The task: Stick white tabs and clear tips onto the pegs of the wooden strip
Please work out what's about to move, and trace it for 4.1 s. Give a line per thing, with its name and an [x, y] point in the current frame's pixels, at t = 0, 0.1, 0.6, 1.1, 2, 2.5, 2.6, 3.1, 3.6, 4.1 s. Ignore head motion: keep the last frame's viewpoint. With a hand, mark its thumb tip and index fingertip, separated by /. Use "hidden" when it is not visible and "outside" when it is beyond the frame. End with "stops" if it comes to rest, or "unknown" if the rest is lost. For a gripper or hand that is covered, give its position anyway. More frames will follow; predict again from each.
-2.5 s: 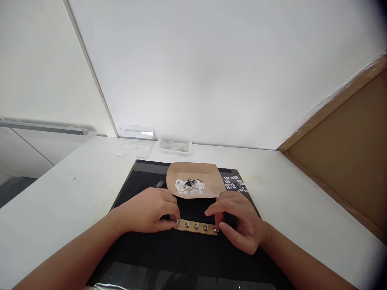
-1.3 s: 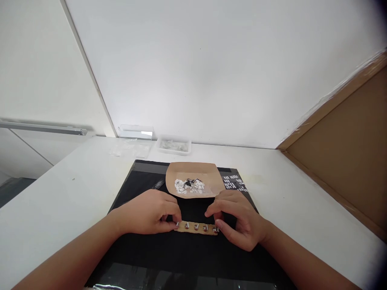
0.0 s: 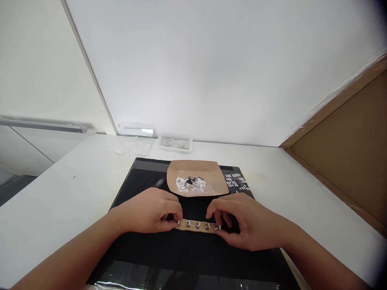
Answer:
right hand: [225, 233]/[211, 223] [226, 232]/[212, 222] [226, 230]/[210, 222] [225, 230]/[212, 225] [222, 230]/[210, 221] [220, 235]/[205, 211] [219, 237]/[205, 213] [217, 238]/[199, 208] [215, 244]/[193, 204] [213, 213]/[202, 194]

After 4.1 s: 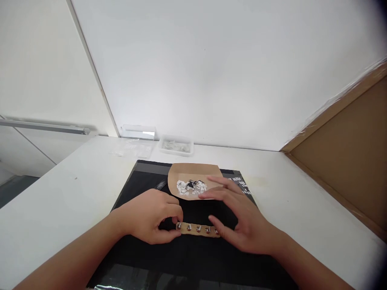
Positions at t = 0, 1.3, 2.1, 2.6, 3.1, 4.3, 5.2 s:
left hand: [176, 233]/[179, 226] [164, 175]/[149, 142] [167, 178]/[157, 147] [168, 179]/[159, 148] [168, 179]/[162, 151] [170, 180]/[164, 152] [169, 181]/[167, 154]
right hand: [214, 217]/[203, 198] [238, 170]/[241, 173] [237, 171]/[240, 173] [239, 170]/[237, 171] [230, 179]/[217, 178] [241, 169]/[239, 173] [227, 183]/[222, 184]

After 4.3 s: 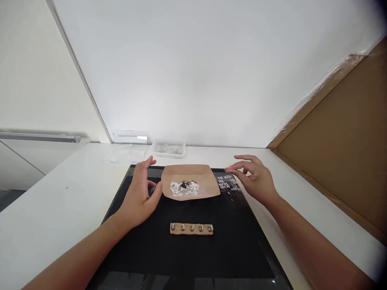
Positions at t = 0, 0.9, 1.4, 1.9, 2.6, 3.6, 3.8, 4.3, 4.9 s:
left hand: [162, 183]/[155, 155] [162, 183]/[158, 157] [161, 184]/[158, 159] [162, 183]/[160, 161] [162, 184]/[160, 164] [162, 185]/[163, 167] [163, 185]/[163, 167] [160, 178]/[164, 184] [161, 181]/[163, 191]
right hand: [229, 167]/[229, 171] [217, 181]/[213, 183] [223, 210]/[220, 228] [220, 217]/[216, 230] [216, 227]/[207, 231] [209, 250]/[194, 242] [207, 262]/[190, 249] [227, 175]/[223, 164] [228, 170]/[226, 175]

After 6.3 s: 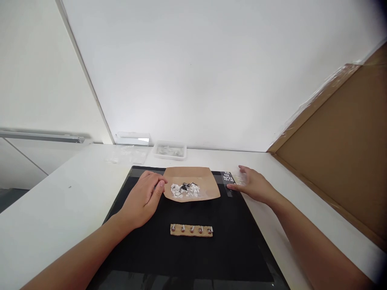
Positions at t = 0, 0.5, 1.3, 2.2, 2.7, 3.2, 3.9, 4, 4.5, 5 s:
clear plastic sheet of white tabs: [233, 177] [236, 178] hidden [264, 162] [196, 241] [195, 239] [195, 235] [196, 232] [196, 234] [194, 236]
left hand: [163, 181]/[167, 186] [163, 181]/[167, 187] [163, 182]/[166, 190] [163, 181]/[166, 189] [176, 213]/[184, 193] [183, 221]/[189, 214] [189, 220]/[191, 212] [189, 219]/[192, 213] [191, 223]/[194, 218] [190, 220]/[192, 220]
right hand: [228, 183]/[237, 166] [231, 183]/[233, 167] [247, 171]/[253, 169] [268, 152]/[279, 155] [196, 214]/[205, 209] [195, 219]/[202, 214] [195, 219]/[205, 218] [195, 220]/[205, 219] [195, 222]/[206, 222] [194, 223]/[205, 224]

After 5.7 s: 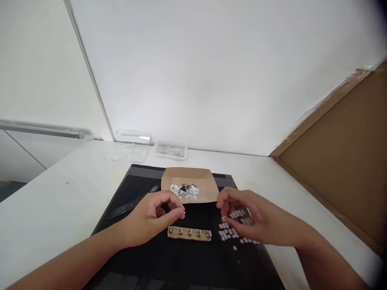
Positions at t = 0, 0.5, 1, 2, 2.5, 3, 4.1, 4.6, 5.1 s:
clear plastic sheet of white tabs: [238, 230] [236, 211] stops
small white adhesive tab: [184, 212] [184, 212] [186, 212] [189, 214] [189, 230] [182, 231] [181, 231] [182, 232] hidden
left hand: [184, 210]/[181, 214] [186, 211]/[183, 211] [187, 211]/[185, 211] [189, 214]/[189, 214] [183, 250]/[184, 223] [181, 237]/[181, 227] [181, 234]/[178, 229] [186, 236]/[180, 234] [185, 236]/[182, 236]
right hand: [227, 221]/[220, 211] [210, 206]/[208, 201] [188, 214]/[188, 215] [189, 215]/[191, 221] [194, 227]/[193, 230] [189, 229]/[190, 235] stops

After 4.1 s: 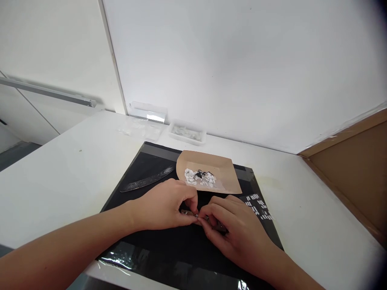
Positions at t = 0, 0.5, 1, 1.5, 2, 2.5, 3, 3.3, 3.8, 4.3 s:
clear plastic sheet of white tabs: [257, 207] [257, 207] [257, 207] [257, 207] [257, 207] [257, 207] [257, 207] [257, 207] [260, 206] [284, 203]
left hand: [197, 220]/[194, 214] [203, 223]/[195, 219] [201, 222]/[198, 222] [199, 220]/[199, 221] [199, 219]/[192, 222] [200, 217]/[197, 220] [199, 218]/[198, 220] [198, 217]/[199, 221] [197, 217]/[200, 219] [201, 218]/[204, 218]
right hand: [205, 217]/[206, 223] [205, 216]/[205, 223] [207, 215]/[204, 223] [201, 223]/[206, 219] [220, 198]/[220, 200] [240, 182]/[237, 183] [288, 162]/[278, 165] [275, 177]/[270, 177] [254, 210]/[253, 192] [270, 204]/[279, 198]

